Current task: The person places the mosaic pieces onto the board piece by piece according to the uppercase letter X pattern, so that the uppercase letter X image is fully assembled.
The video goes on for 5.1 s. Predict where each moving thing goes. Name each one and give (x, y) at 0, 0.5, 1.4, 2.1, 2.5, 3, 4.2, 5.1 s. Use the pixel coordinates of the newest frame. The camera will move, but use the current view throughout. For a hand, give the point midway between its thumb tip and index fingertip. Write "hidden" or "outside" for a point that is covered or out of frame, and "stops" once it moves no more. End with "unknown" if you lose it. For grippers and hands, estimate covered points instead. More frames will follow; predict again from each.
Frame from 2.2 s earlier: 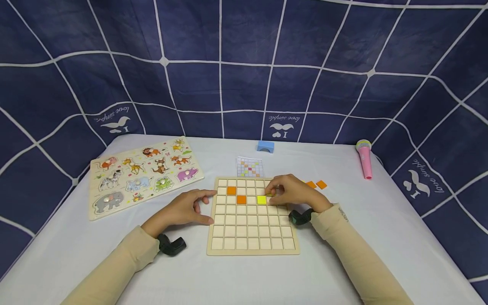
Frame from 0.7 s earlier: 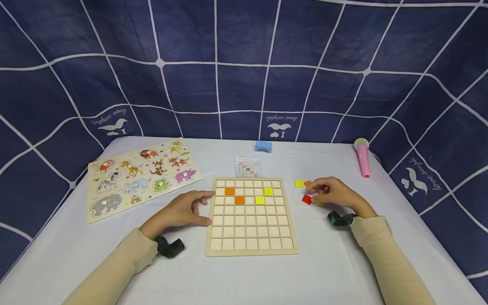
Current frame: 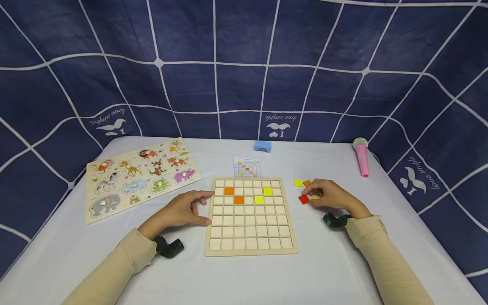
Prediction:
red square tile: (303, 199) (300, 199) (289, 201) (277, 206) (268, 206) (259, 206) (249, 209) (249, 209)
right hand: (305, 202) (302, 202) (290, 205) (278, 211) (269, 211) (260, 211) (251, 214) (282, 198)

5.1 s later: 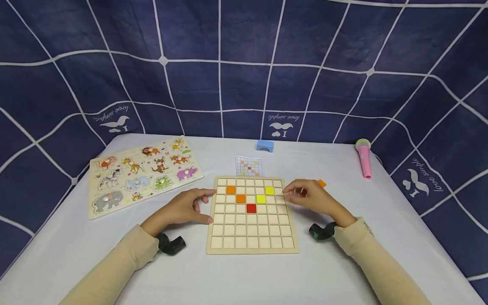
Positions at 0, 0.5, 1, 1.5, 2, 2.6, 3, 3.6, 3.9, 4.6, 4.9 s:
yellow square tile: (320, 200) (320, 200) (320, 200) (319, 200) (315, 199) (311, 198) (302, 199) (288, 203) (281, 206) (261, 207) (254, 211)
right hand: (284, 198) (306, 189) (317, 191) (320, 201) (317, 202) (314, 201) (305, 203) (291, 207) (283, 210) (264, 212) (256, 214)

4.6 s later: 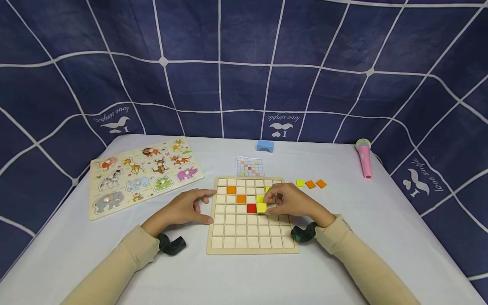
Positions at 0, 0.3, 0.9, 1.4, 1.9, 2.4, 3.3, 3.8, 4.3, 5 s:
yellow square tile: (262, 208) (255, 211) (245, 217) stops
yellow square tile: (300, 183) (300, 183) (300, 183) (300, 183) (300, 183) (300, 183) (300, 183) (301, 183) (299, 186) (288, 190)
right hand: (264, 212) (256, 214) (246, 221) (243, 223) (249, 218) (270, 199) (299, 184) (301, 186) (302, 190) (290, 194)

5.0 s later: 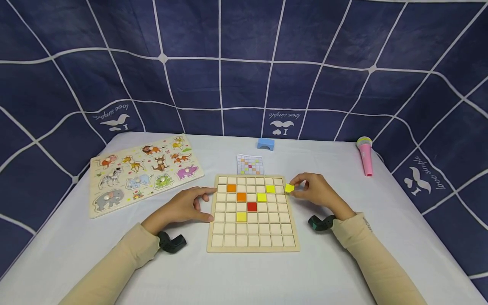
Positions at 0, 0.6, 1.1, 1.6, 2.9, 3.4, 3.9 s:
yellow square tile: (289, 188) (280, 197) (274, 202) (271, 206) (263, 216) stops
right hand: (291, 192) (281, 200) (274, 207) (271, 210) (264, 222) (265, 219) (281, 198)

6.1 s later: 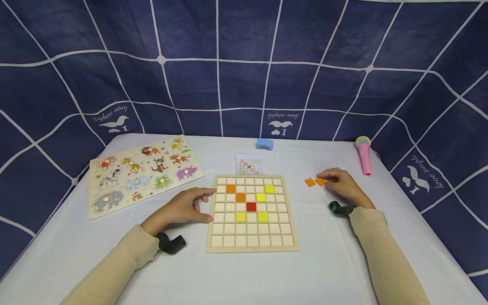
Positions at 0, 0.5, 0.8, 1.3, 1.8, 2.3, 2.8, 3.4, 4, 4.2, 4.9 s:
orange square tile: (320, 181) (320, 180) (320, 177) (312, 175) (300, 179) (287, 183) (277, 192) (262, 203) (248, 215) (243, 217) (232, 226)
right hand: (322, 181) (323, 182) (322, 179) (314, 178) (302, 182) (289, 187) (278, 196) (262, 207) (247, 219) (243, 221) (231, 231)

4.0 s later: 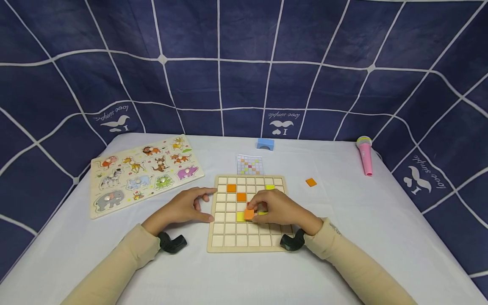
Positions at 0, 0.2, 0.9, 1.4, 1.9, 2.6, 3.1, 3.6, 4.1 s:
orange square tile: (249, 214) (244, 217) (232, 226) stops
right hand: (248, 219) (244, 221) (232, 231) (231, 231) (236, 227) (272, 206) (300, 185) (316, 178) (315, 183)

